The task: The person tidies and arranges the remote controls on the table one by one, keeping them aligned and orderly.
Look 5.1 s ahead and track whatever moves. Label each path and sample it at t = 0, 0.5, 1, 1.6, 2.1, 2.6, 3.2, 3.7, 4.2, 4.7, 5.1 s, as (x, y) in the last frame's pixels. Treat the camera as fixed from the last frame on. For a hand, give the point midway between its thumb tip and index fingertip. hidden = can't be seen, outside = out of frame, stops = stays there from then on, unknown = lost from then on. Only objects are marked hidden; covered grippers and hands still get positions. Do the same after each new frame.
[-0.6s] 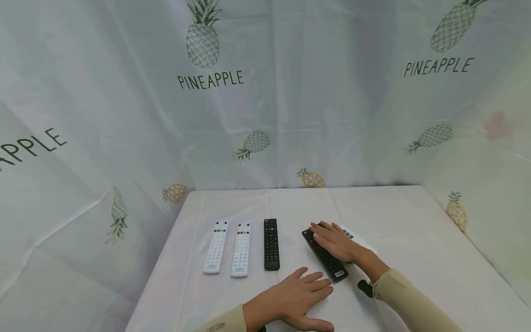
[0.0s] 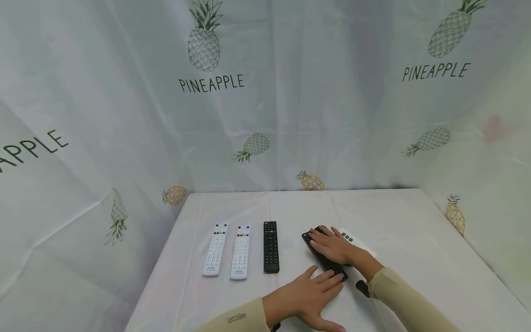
black rectangular remote with white label: (324, 256) (325, 256) (324, 257) (323, 257) (322, 258) (320, 258) (316, 257) (312, 258) (310, 257) (307, 256) (305, 255)

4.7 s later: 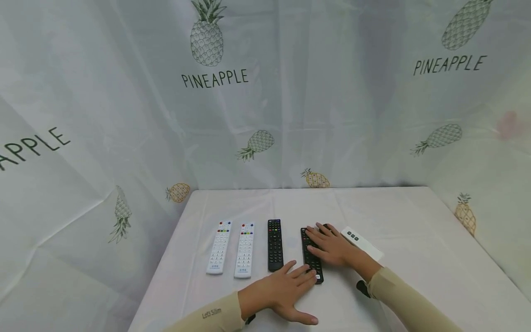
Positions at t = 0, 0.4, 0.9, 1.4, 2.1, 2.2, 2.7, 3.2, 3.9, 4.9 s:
black rectangular remote with white label: (312, 255) (310, 254) (308, 252) (306, 249) (304, 245) (304, 245) (304, 245) (304, 244) (303, 244) hidden
right hand: (309, 242) (307, 241) (305, 239) (304, 236) (301, 233) (301, 233) unknown

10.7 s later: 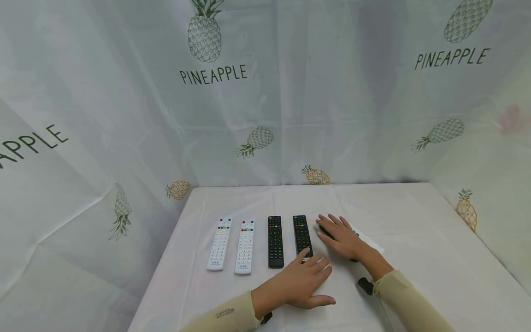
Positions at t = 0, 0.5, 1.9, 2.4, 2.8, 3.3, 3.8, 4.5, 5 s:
black rounded remote with red button: (339, 241) (339, 241) (340, 242) (338, 241) (335, 241) (331, 241) (329, 238) stops
left hand: (337, 290) (365, 290) (369, 282) (361, 283) (355, 285) (352, 283) (352, 281) unknown
right hand: (320, 229) (332, 225) stops

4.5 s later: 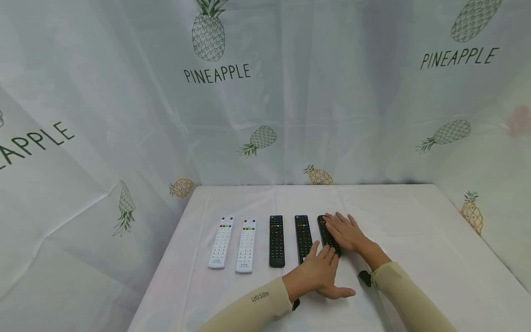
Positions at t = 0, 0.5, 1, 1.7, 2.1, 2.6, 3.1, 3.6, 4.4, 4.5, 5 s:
right hand: (329, 223) (328, 223) (328, 222) (328, 223) (328, 222) (327, 223) (329, 221) (354, 219) (355, 228) stops

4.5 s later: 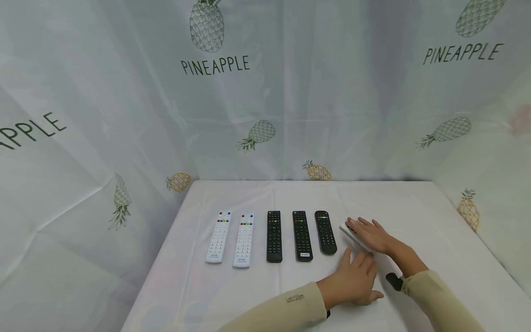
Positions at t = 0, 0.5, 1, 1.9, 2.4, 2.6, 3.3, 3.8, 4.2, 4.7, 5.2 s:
slim white remote with black buttons: (361, 240) (360, 240) (359, 239) (353, 235) (352, 233) stops
left hand: (386, 286) (387, 275) (384, 272) (373, 265) (371, 262) (371, 262) (369, 259) stops

